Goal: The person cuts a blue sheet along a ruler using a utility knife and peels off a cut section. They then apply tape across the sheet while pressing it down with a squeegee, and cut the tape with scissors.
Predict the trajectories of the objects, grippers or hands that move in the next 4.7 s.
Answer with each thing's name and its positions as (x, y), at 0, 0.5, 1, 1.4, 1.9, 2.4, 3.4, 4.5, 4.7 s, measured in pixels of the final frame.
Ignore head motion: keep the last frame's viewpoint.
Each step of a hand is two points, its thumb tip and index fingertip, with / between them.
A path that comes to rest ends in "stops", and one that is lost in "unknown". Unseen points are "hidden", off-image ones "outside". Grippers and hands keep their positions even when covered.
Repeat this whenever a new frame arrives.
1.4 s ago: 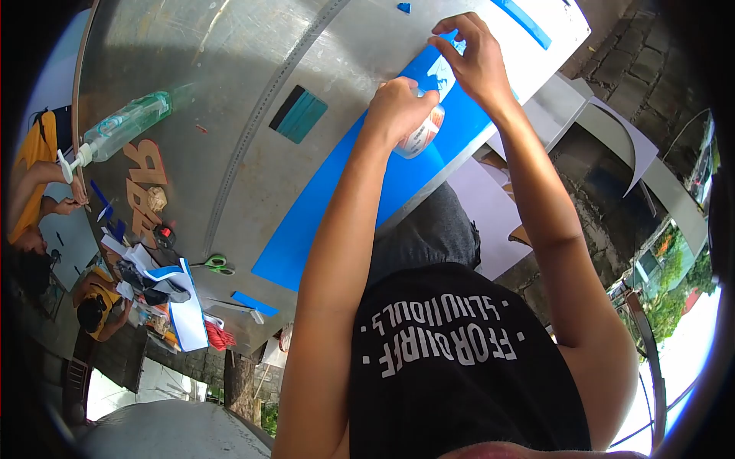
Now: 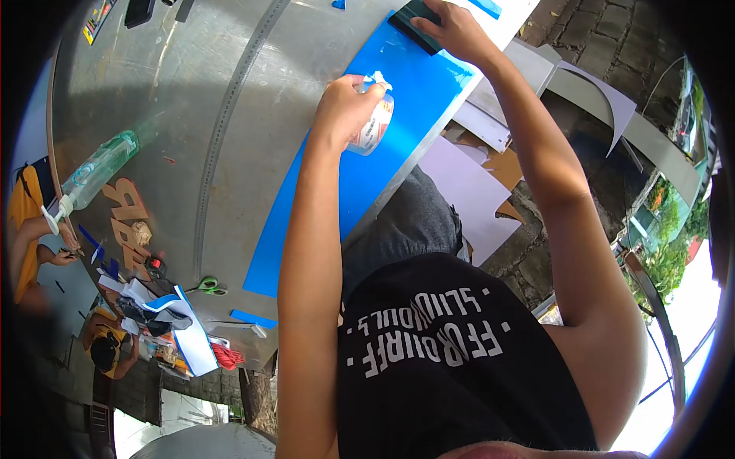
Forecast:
roll of clear tape: (371, 120) (372, 121) (372, 121) (372, 119) (373, 116) (375, 110) (313, 200) stops
teal squeegee with black edge: (418, 26) (414, 31) (404, 40) (397, 48) (390, 55) (386, 60) (389, 63) (385, 64) (381, 70)
left hand: (379, 85)/(363, 82) (379, 85)/(363, 84) (381, 83)/(362, 84) (385, 81)/(361, 82) (386, 86)/(346, 86) (388, 107)/(361, 116) (320, 196)/(307, 210) (318, 196)/(308, 187) (320, 197)/(310, 188)
right hand: (419, 21)/(433, 19) (415, 29)/(425, 25) (396, 33)/(403, 19) (390, 44)/(398, 26) (386, 53)/(392, 35) (381, 59)/(387, 40) (388, 56)/(395, 43) (383, 62)/(395, 51) (378, 69)/(390, 56)

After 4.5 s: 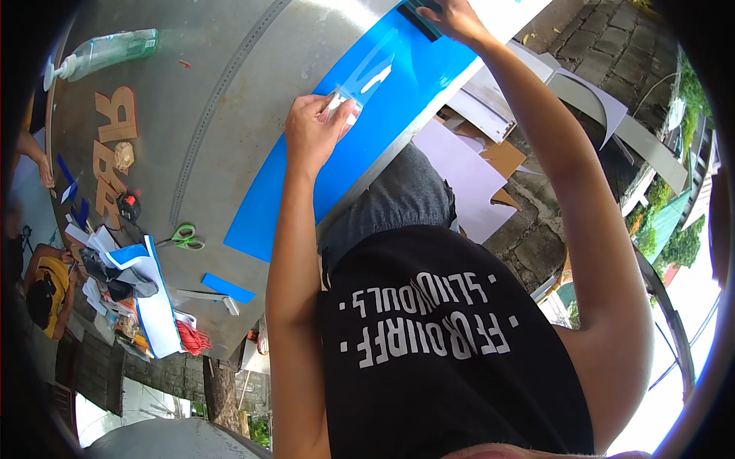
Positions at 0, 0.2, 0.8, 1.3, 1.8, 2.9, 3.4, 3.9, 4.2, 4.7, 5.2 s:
roll of clear tape: (342, 112) (342, 111) (343, 110) (345, 109) (345, 109) (279, 189) stops
teal squeegee with black edge: (423, 16) (419, 20) (403, 32) (392, 43) (381, 53) (375, 58) (379, 57) (378, 58) (377, 59) (368, 66) (350, 87)
left hand: (352, 102)/(337, 100) (354, 104)/(339, 101) (355, 100)/(336, 103) (357, 101)/(336, 108) (360, 103)/(337, 110) (289, 181)/(273, 202) (287, 190)/(272, 206) (285, 188)/(273, 206) (285, 188)/(272, 197) stops
right hand: (424, 12)/(434, 7) (419, 16)/(429, 10) (401, 30)/(414, 26) (383, 39)/(393, 28) (375, 51)/(383, 41) (367, 53)/(374, 43) (377, 52)/(388, 45) (377, 53)/(387, 47) (376, 55)/(389, 48) (357, 63)/(371, 47) (343, 84)/(354, 67)

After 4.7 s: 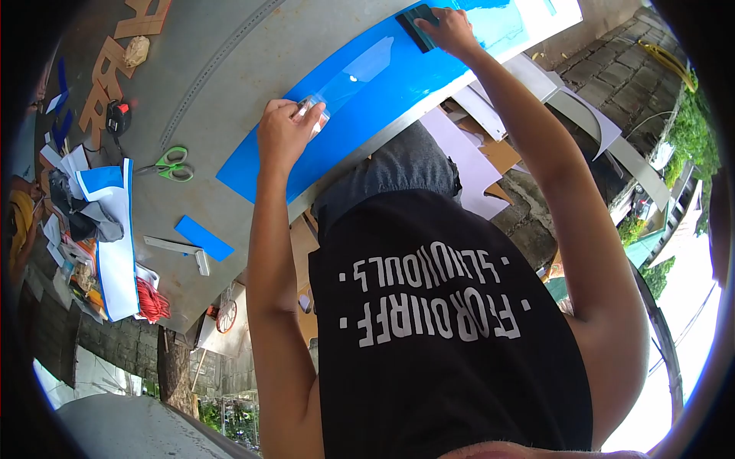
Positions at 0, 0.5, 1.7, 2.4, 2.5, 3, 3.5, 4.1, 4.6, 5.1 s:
roll of clear tape: (311, 114) (312, 116) (315, 113) (309, 122) (303, 126) (264, 165) stops
teal squeegee with black edge: (419, 28) (401, 38) (370, 58) (365, 62) (365, 62) (367, 61) (370, 61) (377, 56) (359, 67) (343, 79)
left hand: (322, 106)/(301, 113) (323, 106)/(302, 115) (328, 105)/(304, 113) (321, 127)/(292, 135) (318, 130)/(290, 139) (276, 165)/(258, 165) (265, 166)/(248, 174) (266, 165)/(256, 154) (267, 168)/(260, 156) (269, 166)/(261, 158)
right hand: (411, 20)/(425, 13) (398, 32)/(409, 23) (366, 55)/(379, 40) (361, 59)/(373, 43) (361, 57)/(372, 41) (359, 55)/(372, 40) (367, 55)/(384, 47) (378, 62)/(383, 45) (357, 64)/(368, 52) (333, 74)/(350, 53)

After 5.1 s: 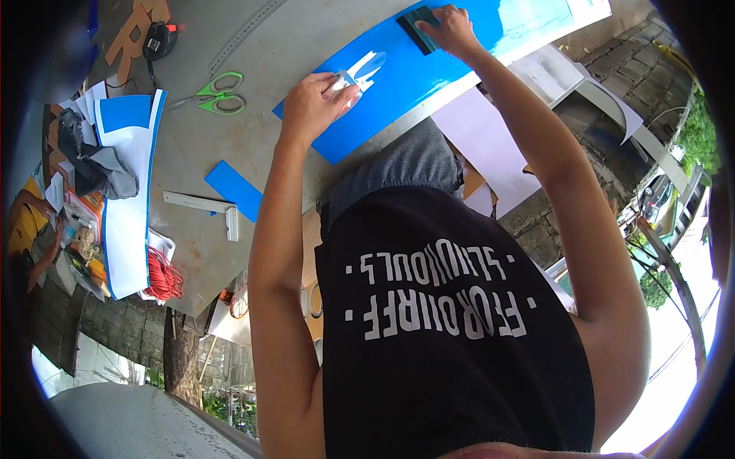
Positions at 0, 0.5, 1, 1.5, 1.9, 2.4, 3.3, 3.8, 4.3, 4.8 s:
roll of clear tape: (343, 91) (344, 89) (345, 87) (326, 105) (303, 128) (303, 127) (305, 125) (291, 137) (281, 149) (281, 150)
teal squeegee with black edge: (420, 30) (404, 40) (387, 52) (384, 52) (384, 54) (373, 61) (352, 77) (352, 75) (351, 77) (331, 91)
left hand: (357, 89)/(341, 85) (359, 88)/(343, 89) (360, 90)/(342, 83) (346, 110)/(317, 119) (319, 126)/(291, 140) (319, 125)/(296, 137) (322, 123)/(300, 132) (307, 139)/(287, 149) (296, 150)/(276, 160) (294, 151)/(273, 162)
right hand: (413, 23)/(427, 8) (398, 34)/(412, 18) (382, 47)/(395, 30) (380, 49)/(393, 33) (380, 49)/(391, 36) (369, 58)/(382, 44) (350, 74)/(360, 59) (350, 74)/(361, 57) (347, 74)/(360, 57) (327, 89)/(340, 70)

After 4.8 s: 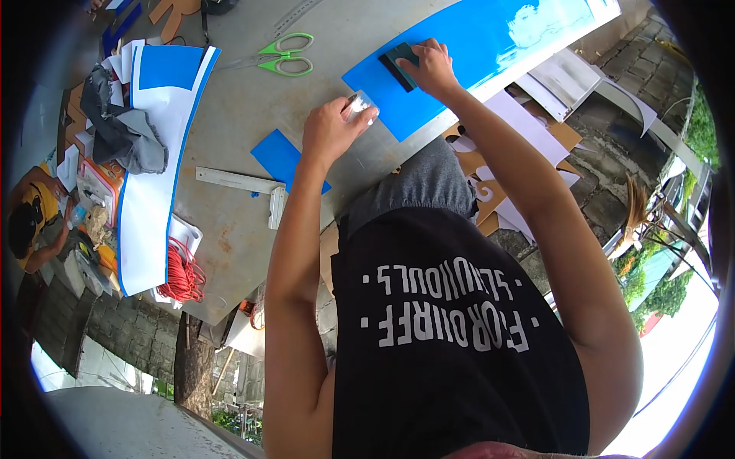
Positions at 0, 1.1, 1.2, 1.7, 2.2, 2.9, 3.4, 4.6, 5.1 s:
roll of clear tape: (358, 110) (354, 115) (351, 116) (346, 124) stops
teal squeegee with black edge: (401, 65) (385, 80) (384, 80) (380, 84) (379, 86) (383, 87) (429, 51) (462, 45) (462, 45)
green-handled scissors: (268, 57) (268, 57) (268, 57) (268, 57) (268, 57) (268, 57) (268, 57) (434, 130) (416, 140)
left hand: (375, 111)/(347, 125) (374, 114)/(343, 126) (372, 116)/(341, 127) (365, 112)/(342, 86) (366, 112)/(346, 93) stops
right hand: (398, 62)/(409, 47) (383, 75)/(392, 59) (383, 77)/(392, 61) (378, 80)/(387, 63) (374, 83)/(382, 69) (372, 84)/(380, 71) (417, 47)/(431, 30) (440, 160)/(437, 155) (431, 155)/(424, 163)

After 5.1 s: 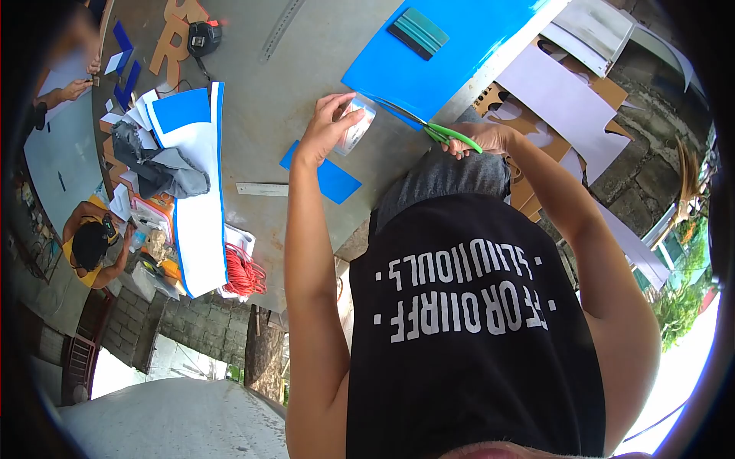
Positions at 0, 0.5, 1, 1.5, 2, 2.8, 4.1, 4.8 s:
roll of clear tape: (354, 125) (350, 123) (349, 121) (345, 124) (344, 136) (341, 142) (347, 156) (353, 157)
green-handled scissors: (430, 129) (418, 125) (414, 121) (415, 123) (415, 134) (414, 142) (450, 29) (450, 29)
left hand: (363, 112)/(354, 96) (357, 109)/(353, 95) (352, 107)/(352, 95) (348, 106)/(353, 96) (348, 118)/(353, 108) (349, 125)/(351, 108) (353, 143)/(352, 128) (358, 141)/(351, 128)
right hand: (445, 144)/(445, 150) (439, 139)/(433, 149) (432, 130)/(430, 145) (431, 133)/(428, 147) (435, 141)/(422, 161) (435, 149)/(419, 165) (387, 102)/(383, 91) (378, 129)/(371, 114)

